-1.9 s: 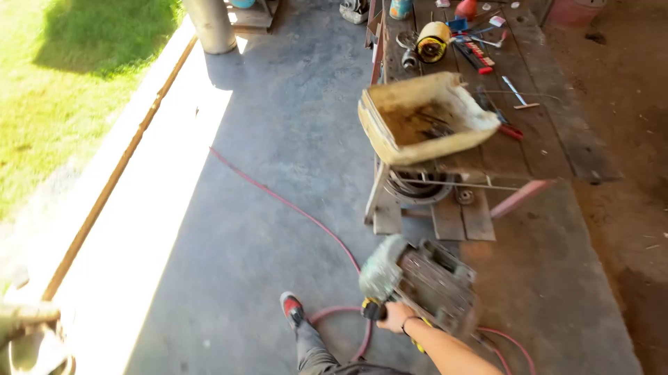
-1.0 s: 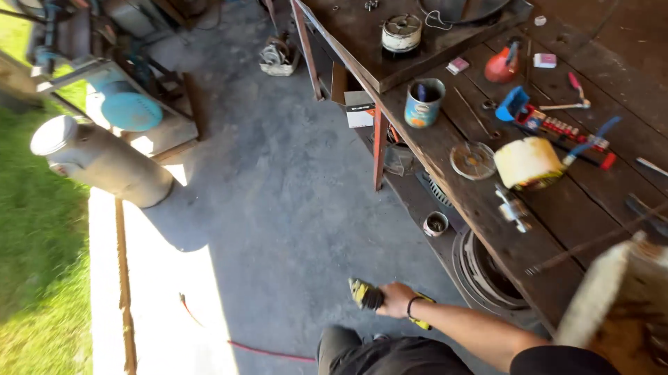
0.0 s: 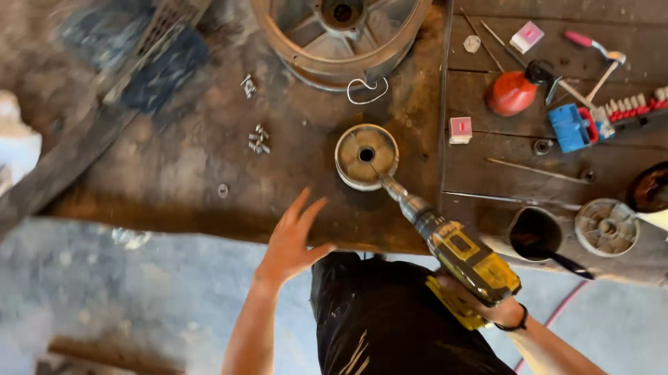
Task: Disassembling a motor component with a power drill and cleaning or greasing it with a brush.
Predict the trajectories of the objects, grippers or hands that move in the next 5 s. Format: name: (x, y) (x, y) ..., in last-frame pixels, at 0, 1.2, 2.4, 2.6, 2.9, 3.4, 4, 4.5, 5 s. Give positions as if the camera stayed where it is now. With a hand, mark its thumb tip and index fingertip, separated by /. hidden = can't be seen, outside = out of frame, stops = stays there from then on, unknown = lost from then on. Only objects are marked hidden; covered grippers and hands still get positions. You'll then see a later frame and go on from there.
yellow and black cordless drill: (466, 262) (384, 230) (390, 238) (395, 243) (397, 241) (390, 242) (380, 207) (389, 214) (393, 222)
left hand: (332, 249)/(325, 200) (352, 178)/(384, 123) (348, 178)/(383, 122) (348, 177)/(382, 122) (348, 177)/(381, 121) (353, 176)/(377, 118) (357, 178)/(377, 119) (360, 178)/(377, 118) (367, 182)/(371, 122)
right hand: (432, 285)/(432, 271) (346, 236)/(356, 238) (357, 250)/(373, 233) (356, 253)/(386, 230) (358, 238)/(382, 223) (351, 251)/(366, 251) (354, 220)/(372, 219) (356, 227)/(382, 214) (359, 234)/(389, 223)

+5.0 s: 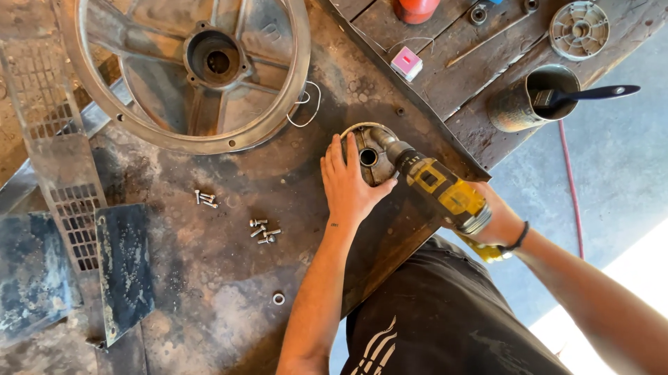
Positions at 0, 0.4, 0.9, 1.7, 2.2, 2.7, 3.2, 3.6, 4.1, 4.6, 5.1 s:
yellow and black cordless drill: (446, 194) (463, 189) (459, 182) (471, 239) (452, 243) (441, 263) (444, 260) (450, 256) (450, 262) (449, 260) (443, 256)
left hand: (392, 183)/(350, 135) (392, 185)/(351, 136) (390, 187)/(349, 137) (375, 204)/(373, 137) (380, 199)/(370, 134) (379, 192)/(369, 132) (378, 195)/(368, 132) (380, 198)/(368, 133) (379, 197)/(367, 134) (372, 201)/(372, 134) (372, 200)/(371, 133)
right hand: (432, 229)/(442, 197) (450, 226)/(448, 202) (439, 222)/(448, 217) (456, 265)/(462, 260) (445, 266)/(458, 245) (440, 276)/(450, 258) (441, 269)/(455, 255) (450, 266)/(459, 247) (446, 272)/(455, 257) (444, 277)/(450, 260) (439, 265)/(447, 249)

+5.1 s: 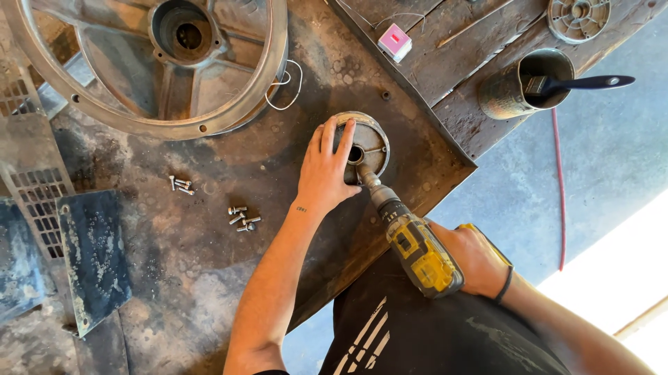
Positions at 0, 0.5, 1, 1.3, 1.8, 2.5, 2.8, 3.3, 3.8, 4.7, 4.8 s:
yellow and black cordless drill: (421, 252) (421, 255) (425, 255) (428, 254) (431, 261) (431, 269) (419, 266) (432, 263) stops
small round metal motor housing: (355, 149) (354, 149) (353, 149) (353, 152) (344, 162) stops
left hand: (352, 191)/(351, 122) (353, 190)/(350, 123) (353, 190)/(349, 122) (357, 191)/(345, 128) (362, 197)/(326, 146) (345, 208)/(336, 136) stops
right hand: (416, 261)/(425, 245) (420, 261)/(431, 244) (424, 263)/(433, 245) (427, 268)/(438, 245) (429, 272)/(440, 253) (429, 282)/(434, 262) (417, 277)/(421, 257) (430, 280)/(433, 257) (428, 276)/(431, 250) (435, 276)/(436, 253) (427, 273)/(430, 252)

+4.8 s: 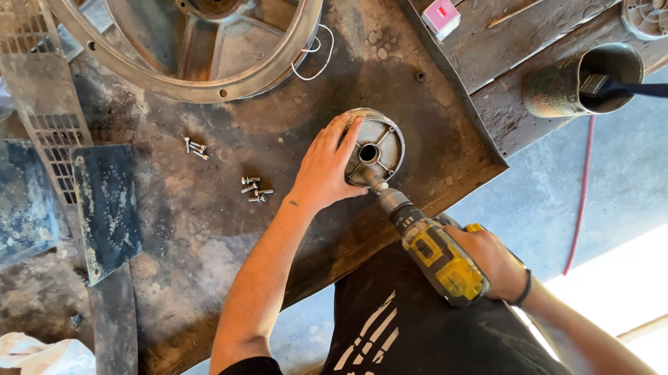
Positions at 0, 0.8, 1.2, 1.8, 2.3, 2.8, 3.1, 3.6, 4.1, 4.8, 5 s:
yellow and black cordless drill: (441, 259) (447, 260) (446, 264) (455, 250) (451, 260) (441, 253) (444, 252) (452, 250) (470, 253) (445, 241) (448, 242)
left hand: (362, 191)/(360, 117) (360, 192)/(359, 120) (380, 197)/(339, 144) (375, 197)/(338, 134) (375, 194)/(339, 134) (374, 194)/(341, 133) (372, 196)/(337, 135) stops
right hand: (437, 271)/(443, 250) (440, 278)/(449, 251) (440, 277)/(443, 253) (451, 263)/(453, 238) (438, 263)/(438, 243) (433, 254)/(431, 242) (438, 259)/(435, 243) (443, 258)/(440, 237) (462, 263)/(461, 242) (438, 254)/(442, 234) (441, 258)/(446, 238)

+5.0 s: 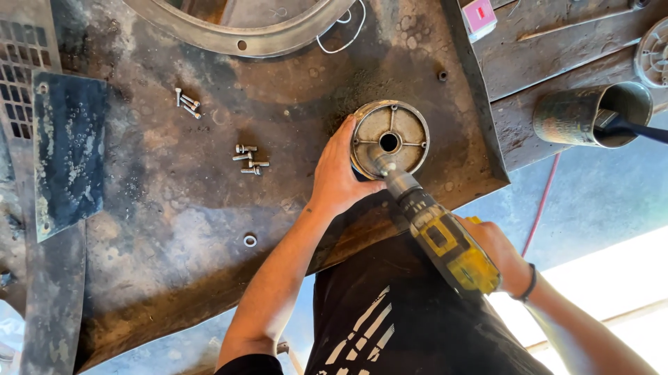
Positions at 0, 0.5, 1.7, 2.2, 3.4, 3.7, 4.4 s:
yellow and black cordless drill: (449, 247) (441, 244) (487, 299) (492, 311) (570, 230) (638, 228) (575, 86)
small round metal motor housing: (389, 141) (389, 140) (394, 139) (413, 138) (423, 154) (423, 154) (408, 149)
left hand: (383, 187)/(352, 120) (382, 185)/(352, 118) (388, 188)/(381, 125) (402, 133)/(380, 93) (429, 274)/(396, 199) (416, 220)/(392, 178) (379, 164)/(365, 145)
right hand: (440, 262)/(446, 242) (436, 251)/(444, 237) (453, 297)/(460, 289) (443, 328)/(451, 323) (565, 277)/(569, 269) (575, 223)/(597, 194) (511, 97)/(534, 70)

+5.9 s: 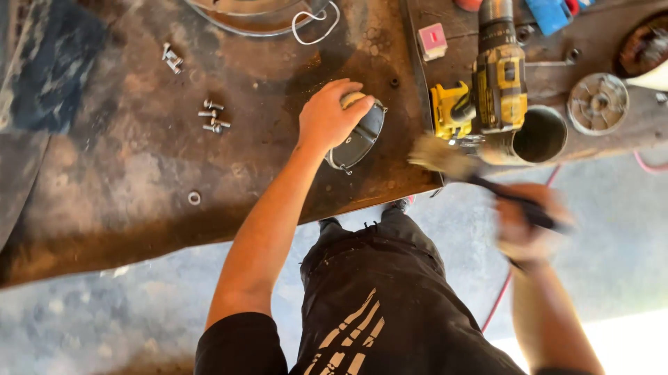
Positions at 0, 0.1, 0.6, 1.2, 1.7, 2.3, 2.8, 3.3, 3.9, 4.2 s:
small round metal motor housing: (355, 132) (358, 131) (358, 128) (368, 126) (359, 129) stops
dark-handled paintbrush: (485, 184) (396, 167) (386, 148) (399, 138) (382, 153) (376, 145) (369, 159) (378, 147) (374, 138) (365, 146)
left hand: (369, 98)/(362, 87) (379, 94)/(372, 84) (393, 83)/(380, 101) (397, 84)/(393, 95) (379, 96)/(379, 90) (364, 100)/(366, 95) (356, 106)/(360, 98) (347, 103)/(348, 100) (350, 100)/(352, 99) (329, 86)/(352, 96)
right hand: (509, 204)/(506, 191) (405, 187)/(407, 177) (375, 146)/(386, 147) (393, 149)/(401, 151) (378, 161)/(379, 154) (372, 161)/(376, 158) (366, 162)/(369, 158) (367, 145)/(372, 145) (370, 148)/(374, 144) (360, 155)/(365, 151)

